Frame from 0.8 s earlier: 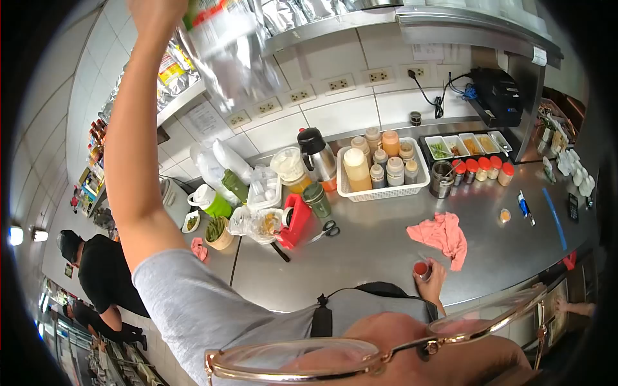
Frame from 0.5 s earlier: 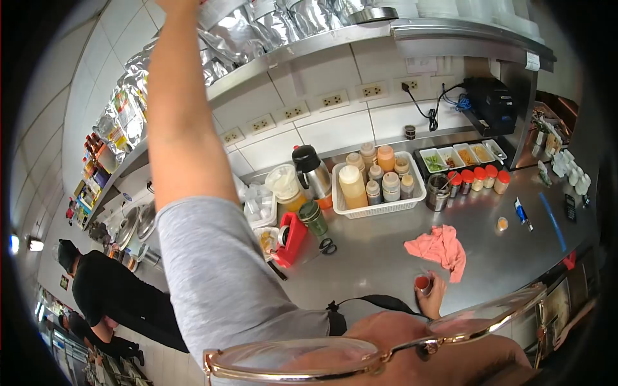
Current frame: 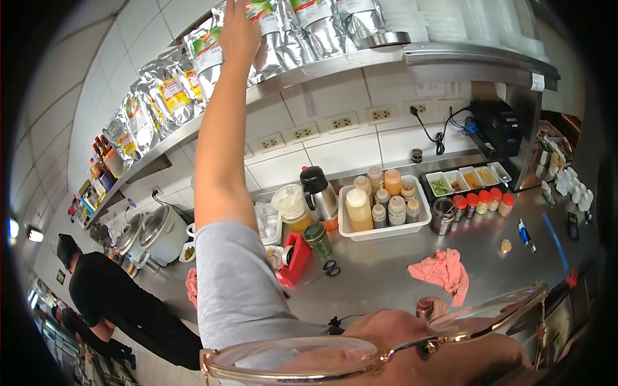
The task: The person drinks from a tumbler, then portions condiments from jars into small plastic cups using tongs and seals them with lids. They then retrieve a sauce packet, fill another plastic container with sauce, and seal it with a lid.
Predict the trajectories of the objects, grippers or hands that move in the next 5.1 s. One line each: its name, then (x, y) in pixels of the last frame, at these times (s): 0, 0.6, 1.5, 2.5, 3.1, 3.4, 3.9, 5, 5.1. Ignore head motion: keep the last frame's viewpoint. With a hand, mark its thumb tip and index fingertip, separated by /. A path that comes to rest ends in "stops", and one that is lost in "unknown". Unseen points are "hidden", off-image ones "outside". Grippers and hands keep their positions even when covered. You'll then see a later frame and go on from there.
small plastic cup of red sauce: (425, 307) (423, 298) (416, 304) (467, 291) (506, 244) stops
large pink cleaning cloth: (443, 272) (443, 272) (443, 272) (443, 272) (443, 272) (444, 271) (437, 277) (383, 305) (383, 305)
left hand: (253, 21)/outside (424, 309)/(426, 284) (423, 316)/(421, 295) (444, 288)/(445, 277) (432, 286)/(441, 273) (431, 283)/(439, 271) (418, 279)/(429, 270) (268, 214)/(268, 213) (268, 211)/(267, 208)
right hand: (420, 310)/(428, 301) (420, 306)/(430, 294) (421, 281)/(418, 298) (471, 284)/(471, 282) (508, 242)/(513, 243) (498, 243)/(507, 232) (443, 289)/(444, 280) (395, 302)/(394, 297) (394, 301)/(394, 296)

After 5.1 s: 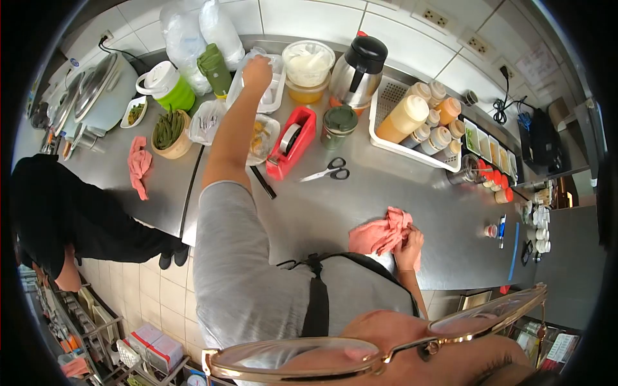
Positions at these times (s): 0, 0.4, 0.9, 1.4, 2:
large pink cleaning cloth: (382, 233) (383, 231) (384, 232) (412, 234) (412, 234)
empty clear plastic cup with lid: hidden (254, 56) (269, 46) (392, 232) (440, 271)
left hand: (272, 66)/(270, 62) (271, 63)/(269, 63) (287, 59)/(285, 57) (381, 244)/(389, 246) (429, 274)/(432, 275)
right hand: (401, 239)/(404, 234) (401, 239)/(404, 234) (404, 237)/(406, 227) (408, 236)/(399, 223) (423, 302)/(423, 293)

